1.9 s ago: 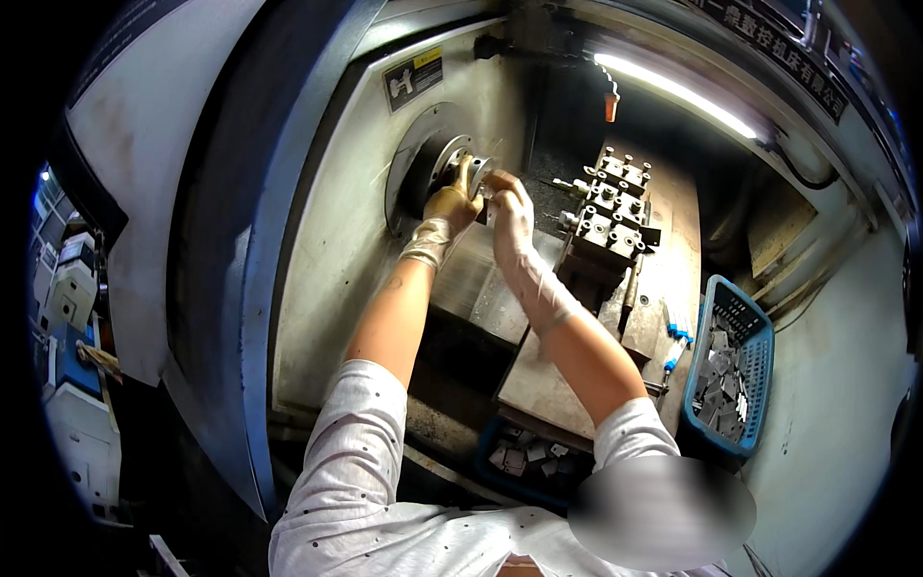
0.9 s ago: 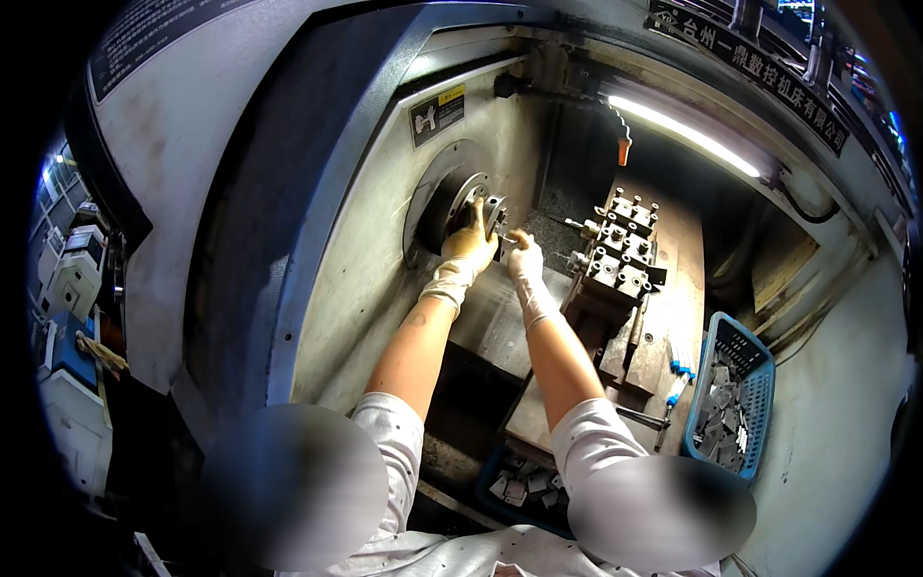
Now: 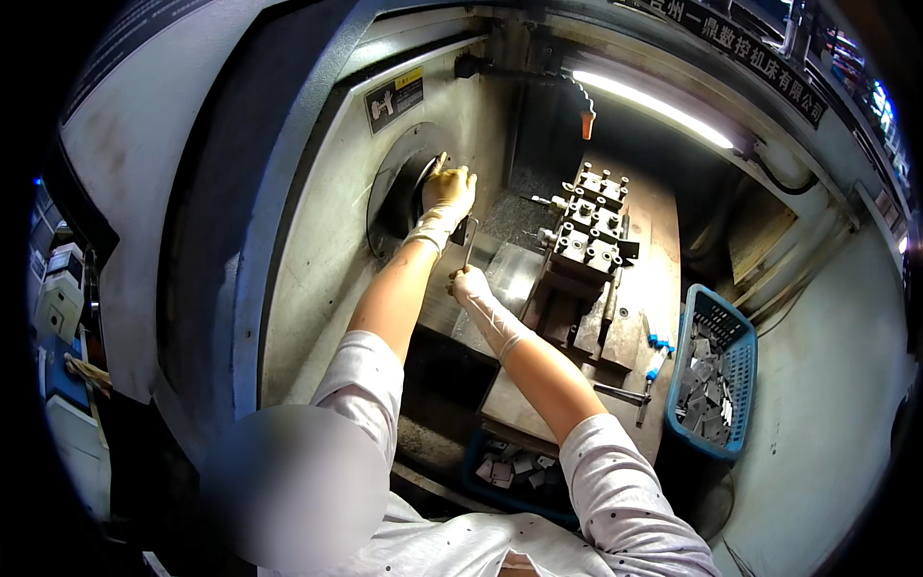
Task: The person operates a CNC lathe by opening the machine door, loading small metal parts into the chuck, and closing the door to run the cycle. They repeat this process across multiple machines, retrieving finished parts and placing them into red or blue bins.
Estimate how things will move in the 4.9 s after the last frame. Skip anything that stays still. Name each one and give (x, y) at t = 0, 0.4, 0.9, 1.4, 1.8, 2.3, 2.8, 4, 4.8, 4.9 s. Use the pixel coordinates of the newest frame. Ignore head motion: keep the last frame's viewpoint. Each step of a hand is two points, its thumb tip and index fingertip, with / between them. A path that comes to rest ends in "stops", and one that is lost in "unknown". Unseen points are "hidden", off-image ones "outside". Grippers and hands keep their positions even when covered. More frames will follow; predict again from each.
metal hex key: (469, 250) (478, 241) (461, 250) (473, 251) (464, 248) (472, 239) (532, 370) hidden hidden hidden
left hand: (476, 175)/(466, 174) (458, 206)/(445, 184) (471, 175)/(465, 168) (460, 197)/(451, 178) (469, 177)/(465, 170) (478, 205)/(452, 177) (422, 182)/(437, 171) outside unknown
right hand: (457, 268)/(453, 270) (467, 262)/(471, 265) (443, 267)/(439, 278) (456, 268)/(452, 272) (440, 268)/(438, 270) (474, 247)/(471, 243) (551, 376)/(548, 366) outside/(295, 575) unknown

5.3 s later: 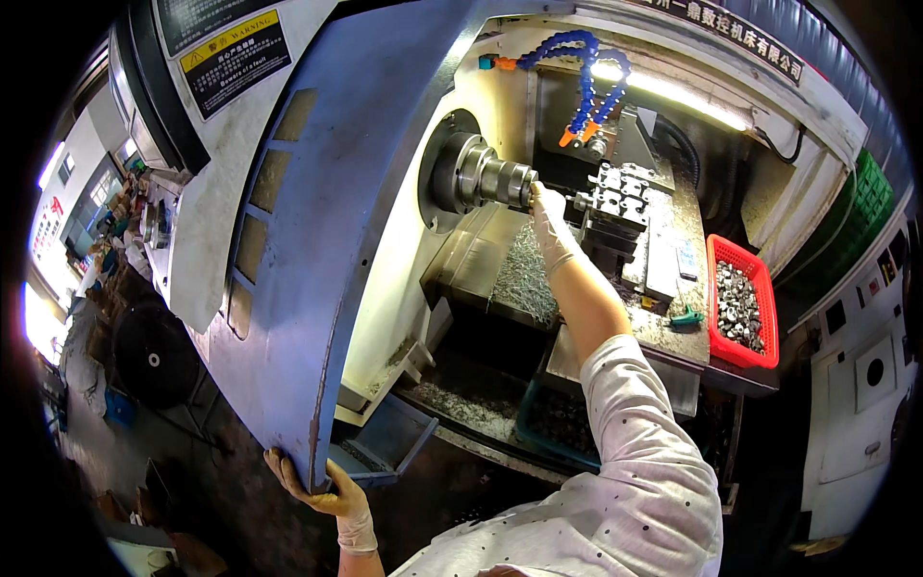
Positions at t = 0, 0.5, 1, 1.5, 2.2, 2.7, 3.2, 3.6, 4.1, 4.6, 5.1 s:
blue sliding lathe door with four panes: (310, 252) (306, 255) (294, 223) (297, 259) (296, 265) (292, 275) (295, 268) (301, 244) (282, 287) (289, 325) (292, 363)
small shiny machined part: (535, 186) (581, 207) hidden hidden hidden hidden hidden hidden hidden hidden hidden
air blow gun with green trigger: hidden hidden hidden (698, 449) (535, 233) (526, 227) (533, 221) (528, 216) (720, 444) hidden hidden
left hand: (312, 464)/(278, 460) (304, 463)/(268, 464) (283, 445)/(246, 442) (288, 448)/(248, 443) (319, 450)/(270, 441) (315, 453)/(267, 445) (311, 451)/(263, 442) (305, 450)/(255, 441) (292, 458)/(248, 456) (292, 443)/(248, 446) (305, 460)/(256, 457)
right hand: (530, 181)/(527, 190) (597, 202)/(585, 219) (717, 424)/(742, 410) (696, 462)/(707, 455) (551, 220)/(530, 235) (537, 217)/(515, 231) (532, 213)/(510, 230) (532, 209)/(511, 228) (710, 442)/(711, 433) (588, 427)/(584, 418) (597, 414)/(592, 416)

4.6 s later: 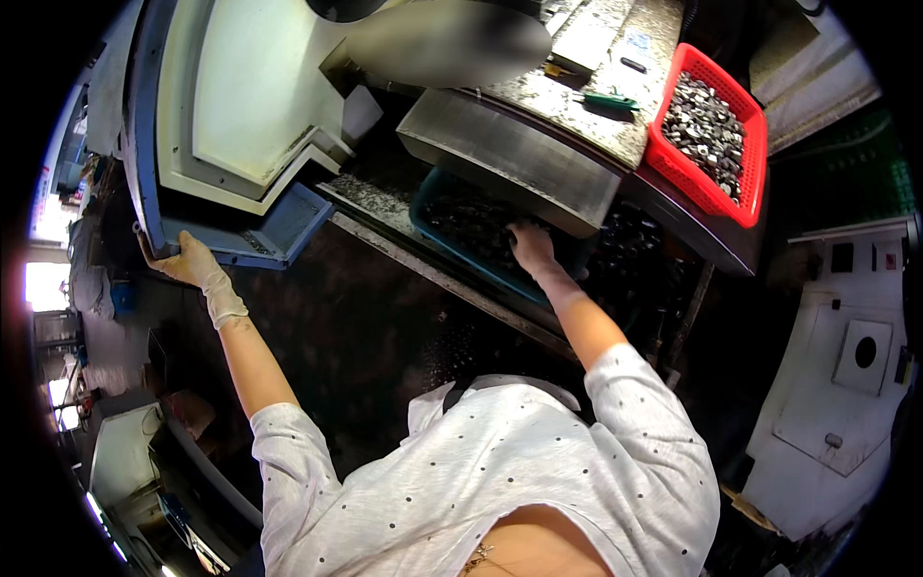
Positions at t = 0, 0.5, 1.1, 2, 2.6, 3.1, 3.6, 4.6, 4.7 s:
blue sliding lathe door with four panes: (141, 123) (136, 148) (149, 88) (143, 95) (143, 95) (143, 95) (143, 95) hidden hidden
small dark metal blank: hidden (519, 233) outside outside outside outside hidden hidden hidden
left hand: (178, 234)/(146, 245) (182, 246)/(144, 249) (187, 250)/(149, 250) (106, 228)/(91, 218) (93, 123)/(95, 95) (136, 71)/(103, 83) (346, 318)/(322, 298) outside outside
right hand: (514, 241)/(512, 231) (523, 226)/(518, 228) outside outside outside outside (598, 425)/(607, 412) outside outside

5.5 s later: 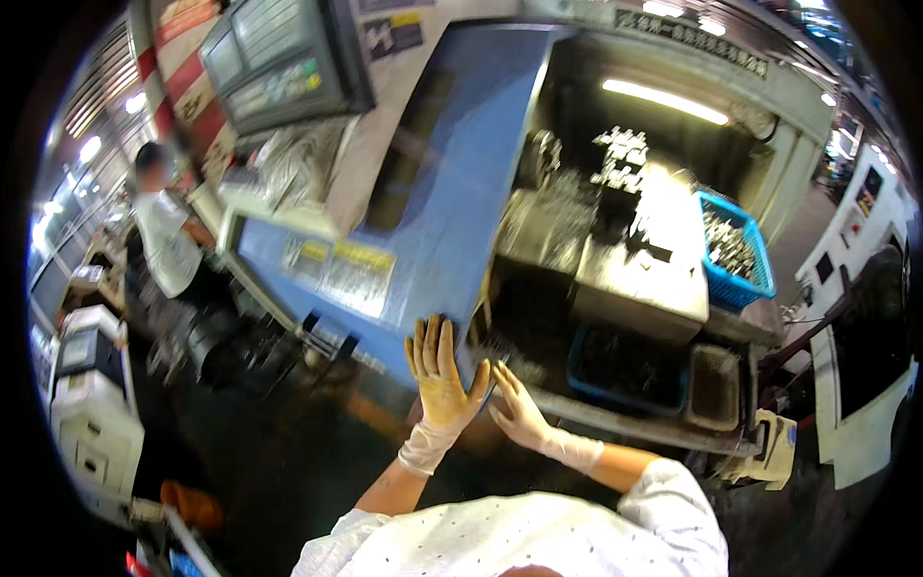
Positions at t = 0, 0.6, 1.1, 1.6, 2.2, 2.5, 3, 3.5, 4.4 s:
blue sliding lathe door with dark window: (433, 202) (434, 172) (420, 181) (426, 175) (414, 170) (392, 192) (397, 182) (412, 195) (413, 190)
dark steel chuck with clamp lever: (541, 159) (525, 156) (522, 159) (537, 160) stops
small machined metal fitting: hidden hidden hidden (575, 194) (759, 320) hidden hidden hidden hidden
small rough metal fitting: hidden hidden hidden hidden hidden hidden hidden (544, 319) (568, 188)
left hand: (476, 365)/(442, 333) (413, 373)/(405, 356) (398, 379)/(385, 366) (405, 369)/(392, 355) (385, 341)/(367, 335) (378, 342)/(350, 334) (380, 344)/(355, 335) (393, 346)/(373, 335) (402, 362)/(386, 351)
right hand: (496, 402)/(505, 365) (531, 156)/(539, 148) (532, 161)/(534, 149) (567, 184)/(560, 186) (738, 325)/(751, 318) (609, 389)/(615, 381) (589, 370)/(593, 372) (565, 315)/(549, 320) (563, 179)/(558, 190)

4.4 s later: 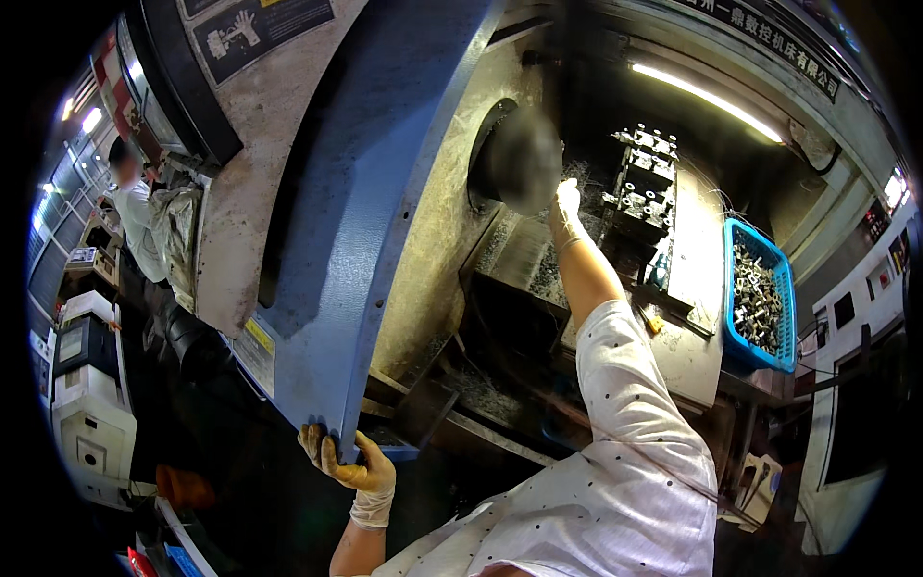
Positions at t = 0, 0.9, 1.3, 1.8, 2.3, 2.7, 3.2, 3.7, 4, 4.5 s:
blue sliding lathe door with dark window: (343, 231) (342, 246) (340, 252) (323, 308) (323, 308) (351, 252) (437, 278) (343, 311) hidden hidden
small rough metal fitting: (568, 185) (556, 179) (556, 172) (555, 162) (554, 151) (554, 151) hidden hidden hidden hidden
left hand: (346, 435)/(322, 436) (346, 446)/(325, 448) (351, 439)/(328, 440) (310, 462)/(266, 427) (232, 234)/(162, 202) (242, 220)/(186, 190) (245, 554)/(210, 552) unknown
right hand: (563, 175)/(556, 186) (551, 178)/(552, 178) (554, 144)/(542, 125) (544, 151)/(556, 147) (479, 270)/(488, 235) (400, 452)/(399, 431) (471, 457)/(473, 437) (321, 473)/(320, 469) (211, 541)/(212, 543) unknown

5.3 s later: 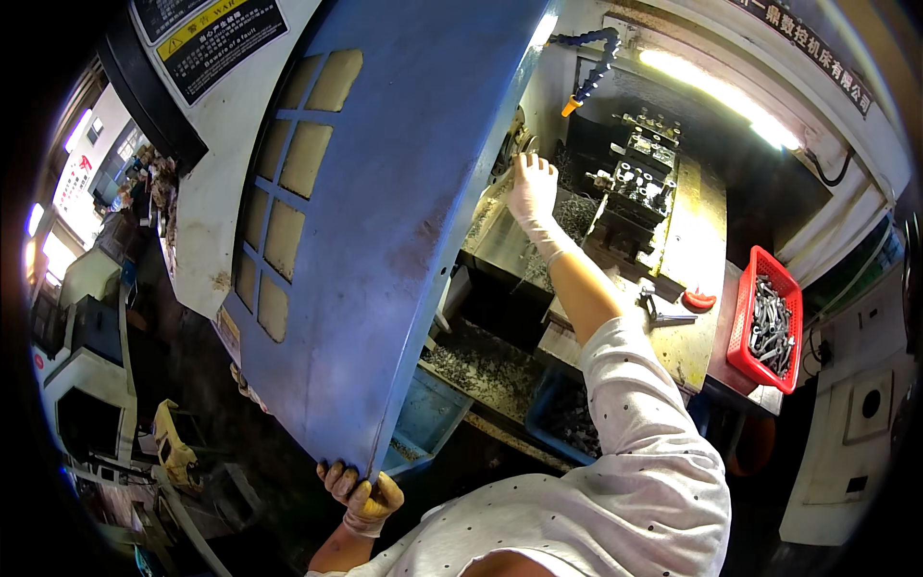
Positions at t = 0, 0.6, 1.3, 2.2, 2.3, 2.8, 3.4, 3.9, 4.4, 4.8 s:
blue sliding lathe door with grid window: (368, 231) (368, 232) (307, 155) (335, 225) (338, 236) (359, 242) (360, 237) (338, 216) (261, 228) (266, 256)
shiny elongated metal part: (529, 149) (547, 166) (781, 365) hidden hidden hidden hidden hidden hidden hidden
air blow gun with green trigger: hidden hidden hidden (738, 472) (708, 440) (503, 211) (522, 215) (745, 428) hidden hidden
left hand: (373, 480)/(362, 480) (378, 480)/(371, 481) (332, 441)/(307, 443) (353, 441)/(331, 440) (360, 442)/(340, 443) (374, 445)/(361, 452) (374, 445)/(364, 452) (354, 441)/(327, 446) (334, 440)/(295, 443) (337, 444)/(296, 445)
right hand: (516, 175)/(519, 157) (526, 167)/(537, 157) (760, 383)/(775, 374) (731, 478)/(724, 455) (707, 451)/(692, 418) (485, 204)/(478, 210) (506, 203)/(503, 205) (719, 418)/(719, 406) (637, 433)/(633, 425) (646, 442)/(646, 436)

